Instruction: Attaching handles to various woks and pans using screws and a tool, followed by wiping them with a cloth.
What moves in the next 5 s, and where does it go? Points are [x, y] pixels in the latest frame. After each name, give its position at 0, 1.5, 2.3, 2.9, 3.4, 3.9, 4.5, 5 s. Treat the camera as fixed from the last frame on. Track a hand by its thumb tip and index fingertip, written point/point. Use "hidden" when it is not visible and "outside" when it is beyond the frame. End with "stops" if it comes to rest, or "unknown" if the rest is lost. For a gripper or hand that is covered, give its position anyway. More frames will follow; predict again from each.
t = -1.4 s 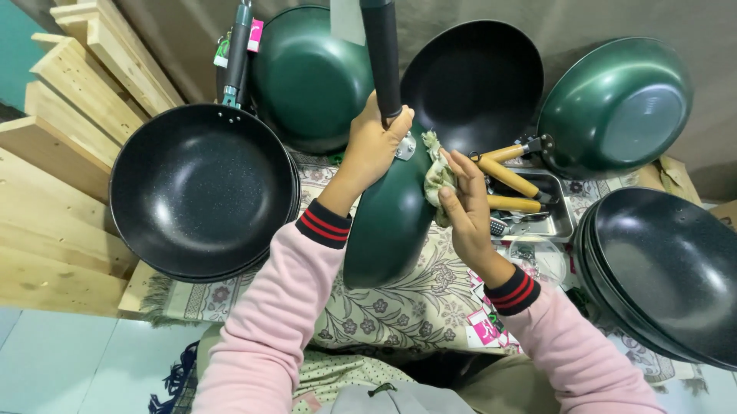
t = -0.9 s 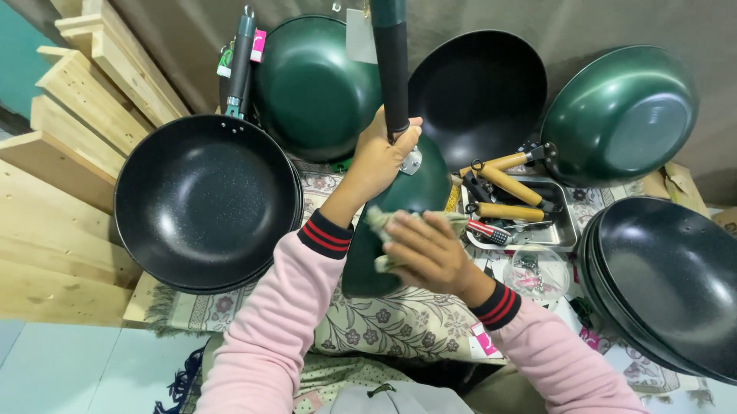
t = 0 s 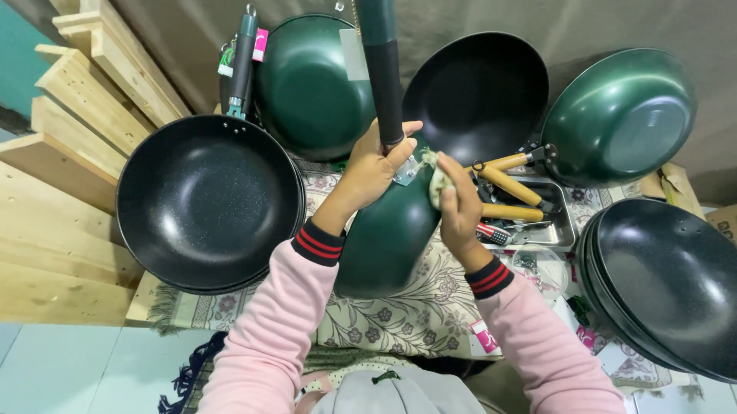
green speckled wok with tagged handle: [389, 224] [397, 212] [399, 207] [400, 218] [405, 214] [421, 207] [420, 207] [414, 199]
pale green patterned cloth: [439, 182] hidden [425, 270] [437, 184] [441, 209] [447, 242] [438, 253] [438, 253]
left hand: [412, 144]/[411, 126] [388, 142]/[392, 128] [373, 144]/[369, 133] [388, 162]/[382, 158] [366, 166]/[356, 161] [382, 160]/[386, 150] [370, 154]/[370, 146] [358, 169]/[345, 151]
right hand: [445, 188]/[437, 159] [420, 219]/[415, 224] [397, 305]/[379, 303] [433, 162]/[420, 147] [437, 231]/[429, 236] [437, 271]/[434, 237] [455, 265]/[450, 215] [452, 246]/[455, 239]

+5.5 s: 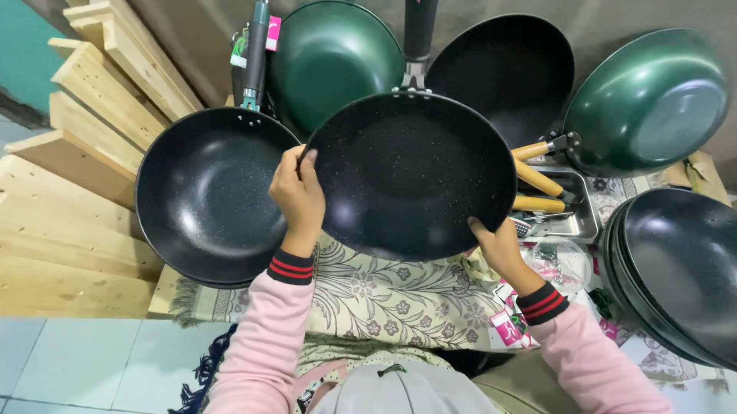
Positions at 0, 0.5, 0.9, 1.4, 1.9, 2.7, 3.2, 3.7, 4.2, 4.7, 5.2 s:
green speckled wok with tagged handle: [409, 176] [278, 167] [233, 184] [226, 199] [231, 208] stops
green wok with black interior and screw holes: [691, 274] [691, 274] [691, 274] [691, 274] [691, 274] [691, 274] outside outside [688, 197] [463, 238] [431, 247]
left hand: [310, 148]/[312, 152] [173, 151]/[166, 130] [142, 153]/[138, 138] [144, 162]/[149, 150] [213, 168]/[201, 147] [566, 217]/[555, 225] [649, 280]/[616, 288] [654, 296]/[629, 297] [547, 225]/[536, 229] [370, 225]/[362, 231] [369, 224]/[350, 221]
right hand: [473, 218]/[470, 216] [360, 209]/[362, 207] [301, 214]/[321, 189] [286, 227]/[311, 194] [316, 278]/[311, 229] [713, 222]/[727, 210] outside outside outside [550, 224]/[553, 221] [509, 256]/[514, 252]

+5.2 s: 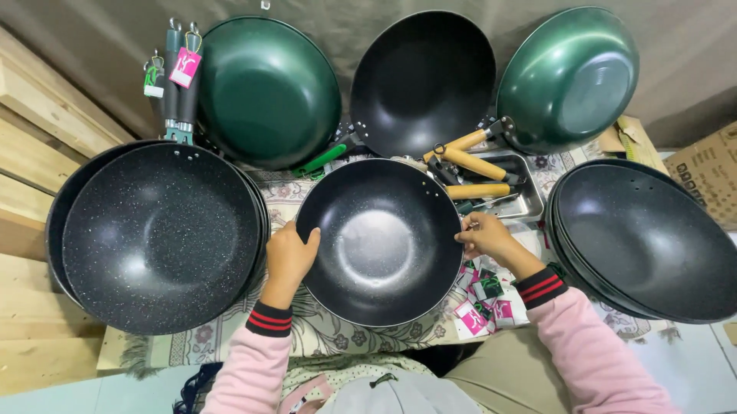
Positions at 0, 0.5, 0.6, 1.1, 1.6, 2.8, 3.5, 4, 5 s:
green wok with black interior and screw holes: [380, 241] [366, 244] stops
black and green handle with metal ring: hidden hidden hidden hidden [465, 211] hidden hidden hidden [468, 175]
stars-and-stripes screwdriver: [450, 216] [450, 216] [450, 216] [456, 222] [484, 222] [491, 211] stops
left hand: [315, 229]/[297, 229] [343, 228]/[323, 200] [359, 224]/[345, 196] [464, 255]/[444, 207] [444, 270]/[451, 220] [451, 189]/[452, 184] [476, 183]/[472, 186] [473, 184]/[473, 181] [470, 187]/[475, 153]
right hand: [457, 236]/[461, 232] [444, 244]/[451, 252] [453, 225]/[458, 236] [454, 232]/[456, 216] [492, 230]/[491, 218] [472, 196]/[469, 187] [475, 190]/[472, 185] [474, 187]/[470, 180] [490, 167]/[492, 155]

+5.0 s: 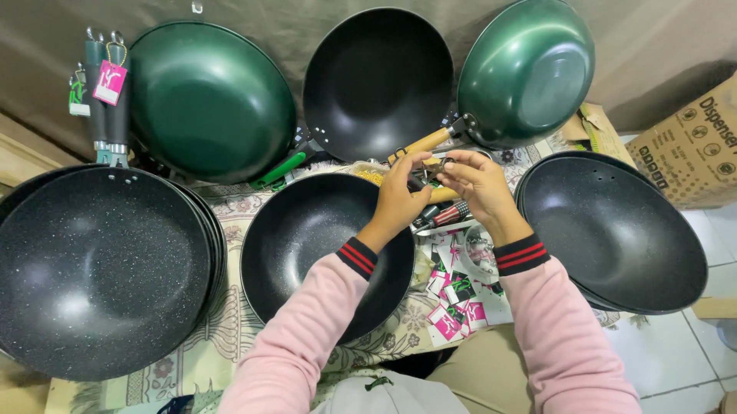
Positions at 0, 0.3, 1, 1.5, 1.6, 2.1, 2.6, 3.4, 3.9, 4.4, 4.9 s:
green wok with black interior and screw holes: [327, 259] [327, 259] [327, 259] [327, 259] [327, 259] [329, 257] [330, 259] [343, 266] [322, 272] stops
black and green handle with metal ring: [426, 176] [417, 187] [392, 201] [401, 209] [408, 201] [419, 197] [393, 210] [401, 178] [367, 230] [355, 229] [354, 232]
left hand: [429, 188]/[430, 153] [406, 201]/[403, 173] [389, 217]/[404, 221] [402, 227]/[400, 234] [408, 231]/[393, 229] [413, 276]/[399, 241] [404, 290]/[402, 259] [356, 256]/[340, 265] [323, 236]/[316, 258] [324, 238]/[320, 260] [337, 252]/[322, 258]
right hand: [446, 166]/[449, 153] [433, 178]/[433, 163] [411, 197]/[408, 183] [394, 211]/[396, 209] [405, 202]/[409, 204] [417, 200]/[420, 198] [390, 211]/[391, 207] [397, 171]/[399, 180] [358, 220]/[352, 223] [348, 223]/[347, 222] [346, 227]/[347, 229]

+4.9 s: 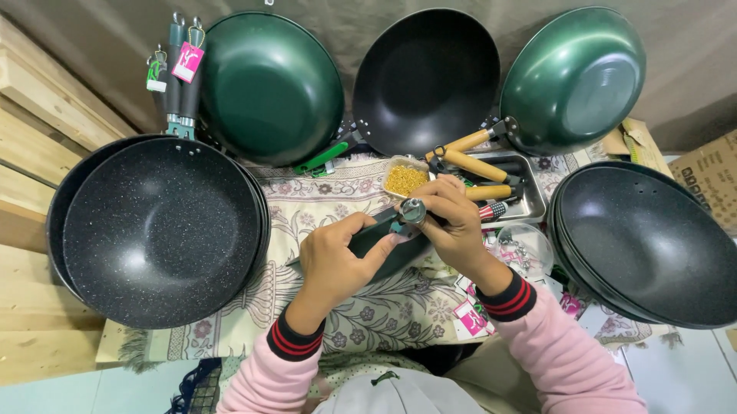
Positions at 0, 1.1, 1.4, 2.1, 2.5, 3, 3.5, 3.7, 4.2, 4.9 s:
green wok with black interior and screw holes: [382, 247] [385, 248] [385, 248] [388, 250] [389, 251] [389, 252] [385, 249] [384, 248] [368, 214] [368, 214]
black and green handle with metal ring: [408, 216] [402, 223] [402, 223] [405, 226] [404, 228] [405, 227] [403, 231] [399, 230] [345, 195] [347, 195]
left hand: [393, 231]/[377, 237] [389, 235]/[371, 244] [388, 236]/[372, 246] [385, 234]/[376, 244] [387, 230]/[382, 244] [388, 229]/[378, 248] [398, 247]/[384, 244] [394, 240]/[379, 246] [349, 213]/[338, 225] [352, 213]/[339, 223]
right hand: [402, 209]/[403, 212] [409, 239]/[406, 202] [408, 239]/[407, 204] [411, 241]/[412, 211] [411, 243]/[412, 214] [411, 242]/[411, 212] [407, 246]/[408, 217] [409, 240]/[408, 206] [512, 219]/[514, 213] [495, 251]/[496, 246]

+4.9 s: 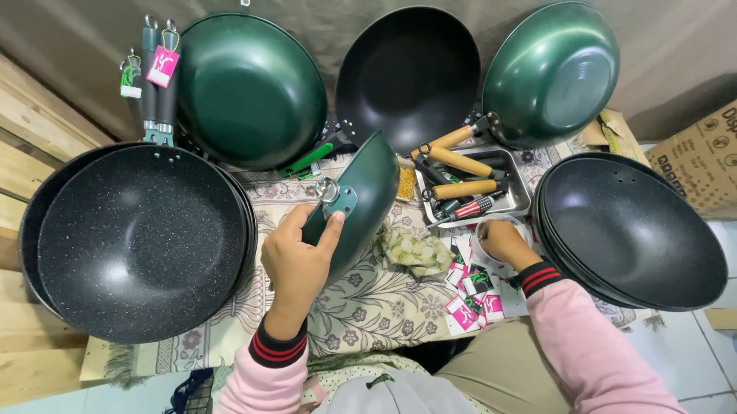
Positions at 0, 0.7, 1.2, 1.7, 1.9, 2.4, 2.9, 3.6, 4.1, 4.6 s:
green wok with black interior and screw holes: [354, 213] [356, 214] [356, 215] [359, 217] [362, 216] [356, 233] [350, 233] stops
black and green handle with metal ring: [332, 194] [338, 197] [338, 198] [342, 201] [345, 204] [361, 219] [369, 227] stops
small metal screw: hidden hidden hidden hidden [488, 230] [345, 183] [359, 224] hidden hidden hidden
left hand: [337, 212]/[325, 223] [342, 214]/[331, 226] [342, 215]/[330, 227] [344, 216]/[333, 226] [348, 220]/[335, 231] [362, 233]/[348, 246] [372, 239]/[352, 251] [373, 239]/[356, 249] stops
right hand: [483, 243]/[484, 238] [483, 244]/[483, 241] [484, 248]/[484, 246] [486, 247]/[488, 247] [491, 229]/[495, 225] [356, 180]/[346, 177] [367, 221]/[360, 226] [374, 218]/[364, 227] [361, 219]/[375, 220] [392, 222]/[381, 223]

